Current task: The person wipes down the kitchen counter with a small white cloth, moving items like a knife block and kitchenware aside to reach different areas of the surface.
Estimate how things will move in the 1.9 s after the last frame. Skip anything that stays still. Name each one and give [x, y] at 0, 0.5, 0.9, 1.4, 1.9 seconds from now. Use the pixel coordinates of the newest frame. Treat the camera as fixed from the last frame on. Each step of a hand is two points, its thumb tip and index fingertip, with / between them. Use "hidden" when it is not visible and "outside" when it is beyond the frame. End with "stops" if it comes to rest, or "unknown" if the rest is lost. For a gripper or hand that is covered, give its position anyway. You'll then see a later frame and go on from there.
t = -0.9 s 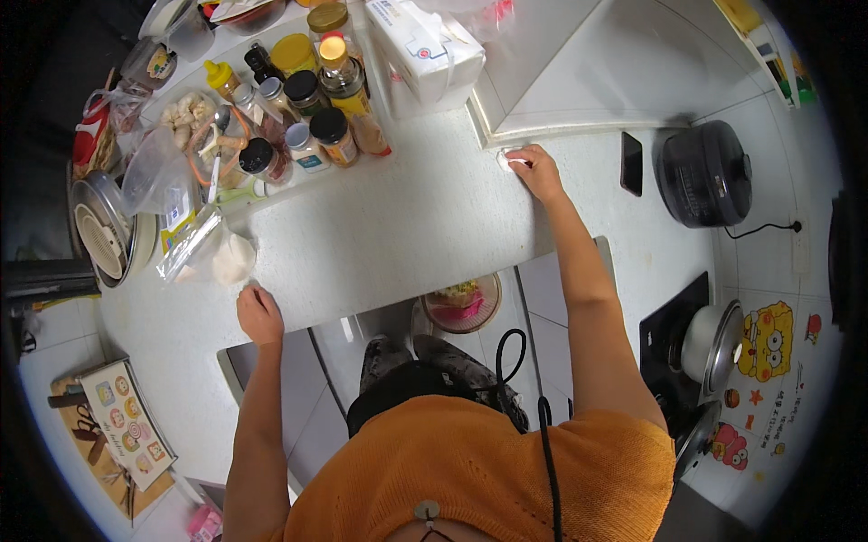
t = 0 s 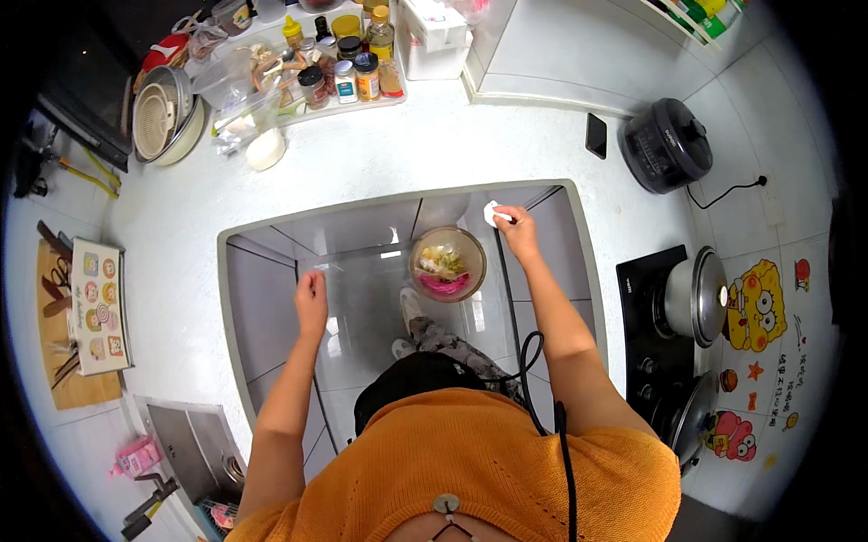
small white cloth: [492, 213] [501, 226] [462, 210] [326, 185] [469, 179]
left hand: [319, 274]/[321, 278] [339, 399]/[342, 399] [331, 388]/[335, 387] [351, 397]/[355, 397] [366, 302]/[373, 306]
right hand: [494, 219]/[495, 211] [500, 234]/[502, 228] [469, 221]/[462, 216] [325, 213]/[323, 212] [473, 199]/[469, 196]

